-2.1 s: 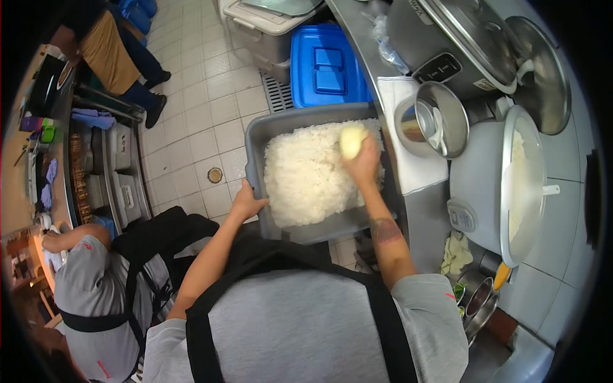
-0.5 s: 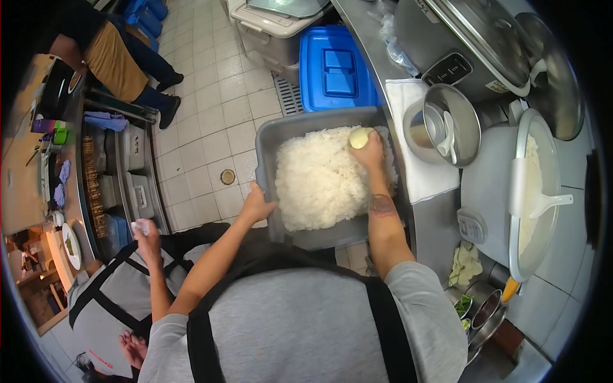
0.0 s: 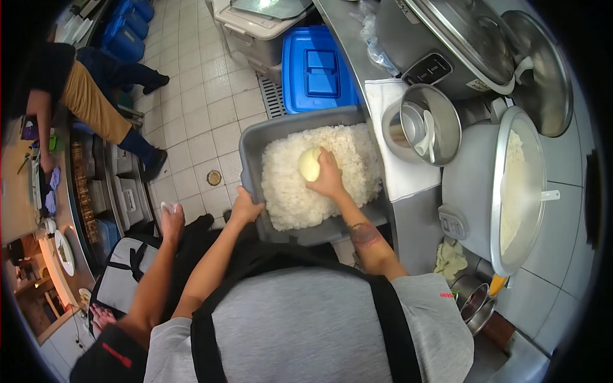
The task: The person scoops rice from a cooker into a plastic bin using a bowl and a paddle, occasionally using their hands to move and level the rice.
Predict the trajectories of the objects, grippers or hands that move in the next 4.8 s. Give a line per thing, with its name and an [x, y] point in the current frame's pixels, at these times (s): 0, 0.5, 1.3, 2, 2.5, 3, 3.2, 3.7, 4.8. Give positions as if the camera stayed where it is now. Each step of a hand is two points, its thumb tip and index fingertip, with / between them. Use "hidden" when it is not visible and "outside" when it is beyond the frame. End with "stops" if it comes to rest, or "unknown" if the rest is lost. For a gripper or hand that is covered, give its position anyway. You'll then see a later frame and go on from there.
pale yellow plastic bowl: [310, 164] [311, 190] [312, 195] [354, 197] [349, 193] [349, 198] stops
white slotted rice paddle: [538, 197] [538, 197] [538, 197] [538, 197] [538, 197] [538, 197] [538, 197] [542, 181] [530, 213]
left hand: [262, 205]/[241, 191] [262, 204]/[241, 192] [264, 199]/[242, 190] [265, 194]/[241, 187] [251, 197]/[234, 194] [298, 174]/[287, 151] [430, 203]/[444, 174] [489, 266]/[504, 237] [487, 264]/[504, 237]
right hand: [308, 183]/[322, 150] [315, 213]/[311, 190] [323, 217]/[311, 193] [361, 219]/[374, 188] [363, 215]/[382, 191] [529, 237]/[531, 229] [551, 207]/[549, 208] [555, 168]/[549, 168] [542, 211]/[533, 209]

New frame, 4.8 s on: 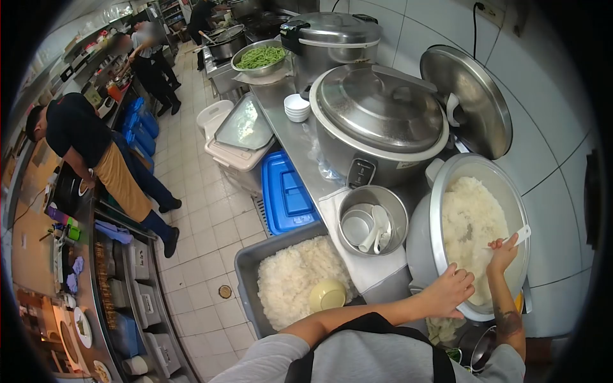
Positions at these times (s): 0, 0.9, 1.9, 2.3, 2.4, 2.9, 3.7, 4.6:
white slotted rice paddle: [502, 245] [512, 199] [514, 189] [515, 204] [516, 210] [509, 235] [493, 178] [520, 216]
left hand: [457, 318]/[467, 288] [463, 314]/[472, 285] [464, 313]/[469, 285] [464, 315]/[470, 287] [463, 315]/[471, 287] [462, 316]/[470, 287] [464, 316]/[471, 288] [442, 228]/[447, 206]
right hand: [516, 233]/[506, 238] [528, 187]/[522, 187] [524, 175]/[520, 175] [532, 197]/[524, 197] [533, 204]/[524, 204] [530, 225]/[517, 227] [510, 167]/[498, 170] [537, 195]/[527, 203]

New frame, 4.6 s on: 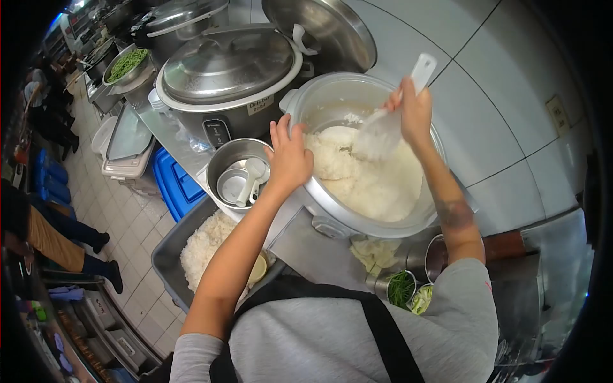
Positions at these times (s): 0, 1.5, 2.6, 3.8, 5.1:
white slotted rice paddle: [395, 107] [362, 128] [356, 119] [371, 122] [354, 150]
right hand: [410, 78]/[401, 92] [371, 103]/[364, 109] [370, 95]/[362, 104] [369, 93]/[364, 106] [357, 118]/[357, 129]

